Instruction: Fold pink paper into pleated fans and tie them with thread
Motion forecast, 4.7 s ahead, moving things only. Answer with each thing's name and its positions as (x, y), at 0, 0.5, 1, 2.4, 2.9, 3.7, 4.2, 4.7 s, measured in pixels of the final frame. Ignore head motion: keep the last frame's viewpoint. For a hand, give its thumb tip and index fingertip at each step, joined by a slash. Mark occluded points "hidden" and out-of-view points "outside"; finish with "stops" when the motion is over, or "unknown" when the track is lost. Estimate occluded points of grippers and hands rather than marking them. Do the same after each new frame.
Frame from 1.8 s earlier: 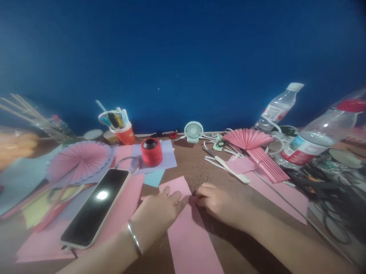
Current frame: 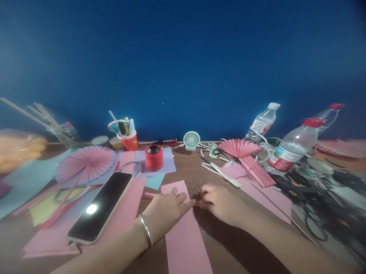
pink paper with fold creases: (186, 202) (185, 202) (186, 202) (185, 205) (179, 206) (177, 206) (180, 206) (218, 197)
left hand: (176, 206)/(192, 200) (176, 206)/(191, 199) (173, 204)/(180, 203) (173, 209)/(177, 213) (175, 207)/(174, 210) (158, 218)/(164, 218) (165, 212)/(165, 212) (171, 208)/(171, 215)
right hand: (200, 203)/(203, 210) (195, 202)/(202, 207) (210, 203)/(217, 207) (197, 203)/(197, 207) (181, 206)/(180, 208) (183, 206)/(183, 213) (185, 206)/(183, 210) (180, 208)/(182, 210)

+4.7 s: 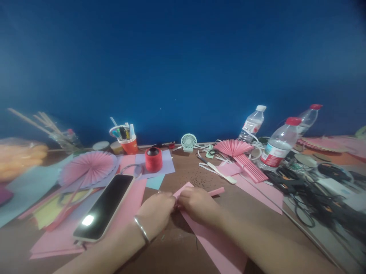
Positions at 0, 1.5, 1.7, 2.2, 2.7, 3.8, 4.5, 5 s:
pink paper with fold creases: (215, 193) (177, 173) (174, 169) (175, 167) (176, 171) (181, 191) stops
left hand: (172, 205)/(171, 212) (153, 167)/(153, 172) (149, 163)/(152, 168) (152, 169)/(155, 166) (157, 175)/(158, 177) (176, 198)/(175, 198) (174, 201)/(179, 202) unknown
right hand: (180, 205)/(182, 207) (199, 171)/(203, 180) (202, 168)/(204, 174) (205, 166)/(203, 165) (201, 172)/(200, 171) (187, 185)/(181, 184) (192, 179)/(189, 188) (199, 171)/(199, 180)

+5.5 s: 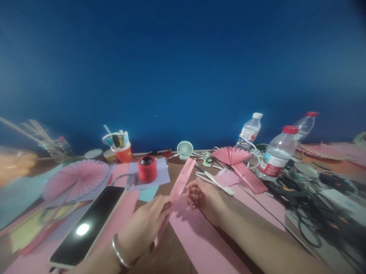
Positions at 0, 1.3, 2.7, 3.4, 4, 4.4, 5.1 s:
pink paper with fold creases: (177, 192) (179, 203) (165, 183) (178, 200) (174, 190) (175, 187) (184, 196)
left hand: (165, 212)/(171, 213) (169, 203)/(169, 213) (153, 185)/(155, 191) (165, 200)/(161, 193) (153, 184)/(153, 184) (149, 189)/(153, 181) (169, 216)/(173, 222)
right hand: (196, 179)/(191, 188) (186, 212)/(186, 216) (187, 196)/(193, 206) (178, 208)/(181, 217) (192, 190)/(190, 198) (191, 196)/(194, 203) (176, 235)/(177, 240)

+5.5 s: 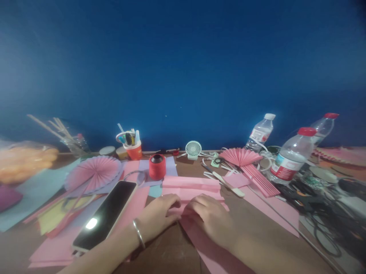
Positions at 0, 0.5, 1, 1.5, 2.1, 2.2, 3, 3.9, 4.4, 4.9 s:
pink paper with fold creases: (191, 193) (192, 192) (194, 197) (194, 197) (198, 199) (197, 200) (198, 201) (196, 201) (190, 202) (189, 202)
left hand: (177, 213)/(179, 210) (179, 211)/(177, 214) (166, 235)/(179, 227) (169, 244)/(178, 227) (179, 254)/(185, 236) (181, 255)/(187, 237) (175, 265)/(185, 235) (168, 250)/(173, 232) (168, 258)/(179, 233) (173, 263)/(182, 233)
right hand: (190, 215)/(189, 215) (192, 211)/(192, 215) (199, 218)/(195, 226) (202, 221)/(192, 220) (198, 220)/(201, 224) (197, 222)/(201, 225) (197, 220)/(203, 225) (205, 219)/(210, 219) (197, 221)/(200, 222) (207, 219)/(214, 223)

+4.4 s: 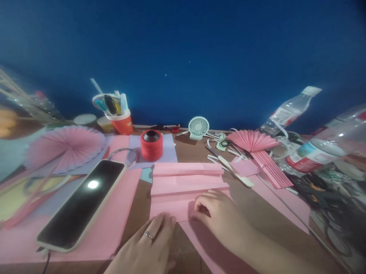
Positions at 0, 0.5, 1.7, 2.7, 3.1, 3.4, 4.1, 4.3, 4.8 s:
pink paper with fold creases: (189, 190) (188, 189) (191, 192) (194, 192) (192, 190) (192, 183) (191, 190) stops
left hand: (161, 251)/(174, 224) (166, 255)/(178, 223) (172, 256)/(182, 226) unknown
right hand: (197, 213)/(201, 216) (210, 212)/(217, 217) outside/(183, 232) (235, 227)/(231, 213) (213, 212)/(211, 212) (211, 206)/(209, 207) (203, 215)/(205, 213) (204, 214)/(203, 212) (203, 214)/(201, 209)

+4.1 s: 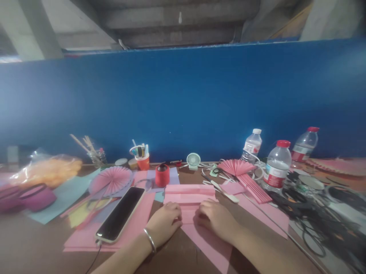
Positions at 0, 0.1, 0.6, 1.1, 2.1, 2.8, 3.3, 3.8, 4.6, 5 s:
pink paper with fold creases: (190, 202) (190, 202) (190, 202) (190, 203) (193, 241) (192, 240) (192, 243) (191, 246) (191, 240) (193, 233)
left hand: (180, 220)/(181, 222) (180, 221)/(182, 219) (181, 221)/(182, 220) (181, 221)/(181, 219) (178, 213)/(177, 220) (167, 213)/(171, 217) (165, 219)/(171, 223) (175, 216)/(176, 222) (163, 213)/(167, 215) (171, 204)/(175, 205)
right hand: (197, 218)/(200, 220) (198, 217)/(199, 219) (198, 218)/(197, 217) (198, 217)/(199, 216) (204, 214)/(200, 216) (204, 209)/(210, 216) (209, 213)/(210, 217) (187, 213)/(186, 219) (185, 213)/(187, 217) (191, 208)/(190, 208)

